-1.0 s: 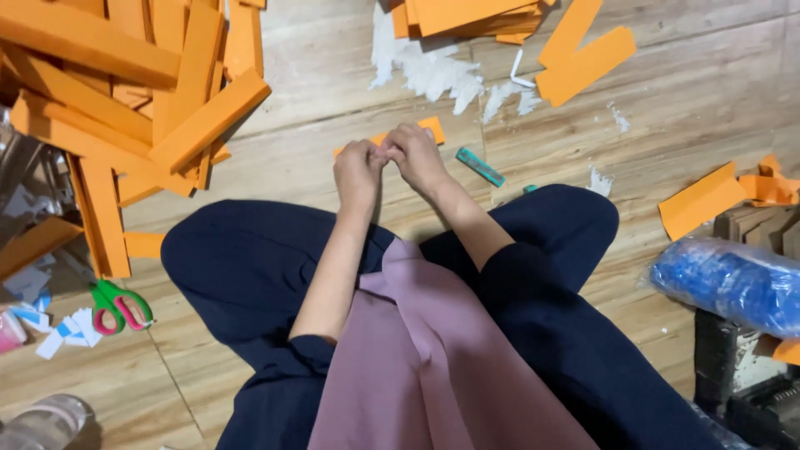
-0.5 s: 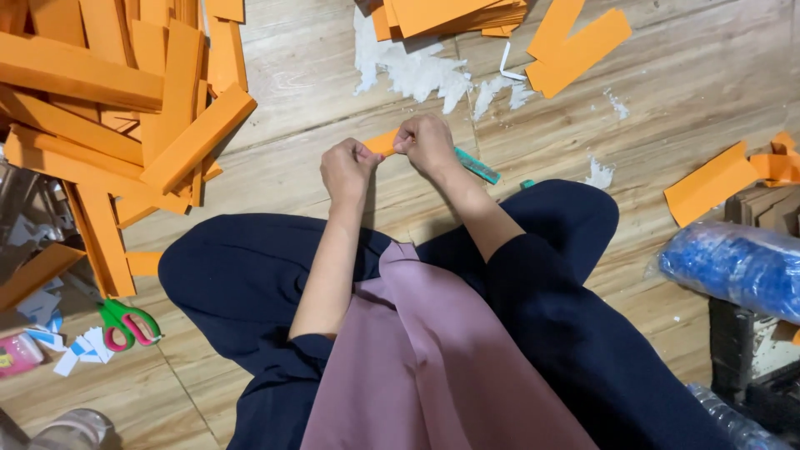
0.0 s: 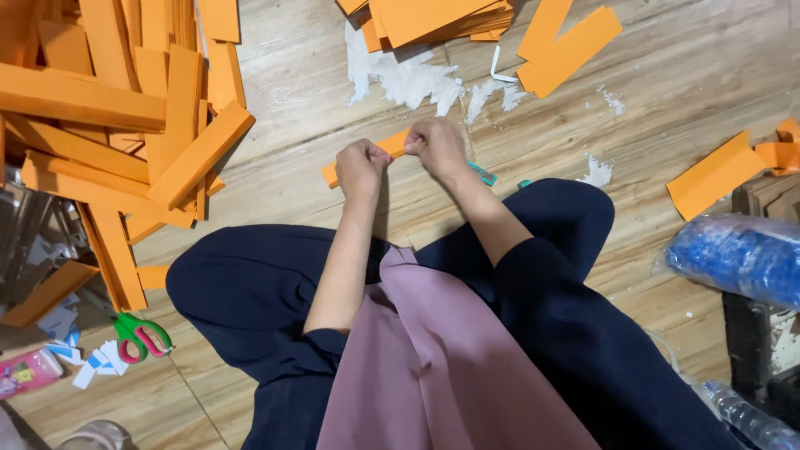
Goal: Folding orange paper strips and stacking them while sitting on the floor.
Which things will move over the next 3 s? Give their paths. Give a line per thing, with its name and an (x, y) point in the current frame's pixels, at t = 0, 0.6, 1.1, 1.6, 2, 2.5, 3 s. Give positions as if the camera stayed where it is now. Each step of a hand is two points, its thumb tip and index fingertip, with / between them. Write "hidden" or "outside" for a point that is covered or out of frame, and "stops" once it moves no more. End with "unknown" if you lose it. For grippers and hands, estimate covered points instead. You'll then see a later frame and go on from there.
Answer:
orange paper strip: (384, 149) (385, 149) (368, 162) (347, 158) stops
teal stick-shaped creasing tool: (478, 171) (478, 171) (478, 171) (478, 171) (485, 180) (401, 179) (372, 132)
left hand: (388, 159)/(385, 159) (389, 160)/(383, 159) (362, 171)/(357, 169) (362, 175)/(353, 137) (365, 182)/(352, 133) (368, 202)/(347, 133) (366, 200)/(336, 128)
right hand: (406, 148)/(410, 145) (417, 141)/(422, 138) (393, 169)/(401, 164) (366, 189)/(369, 191) (463, 176)/(466, 160) (386, 185)/(380, 172) (354, 134)/(350, 130)

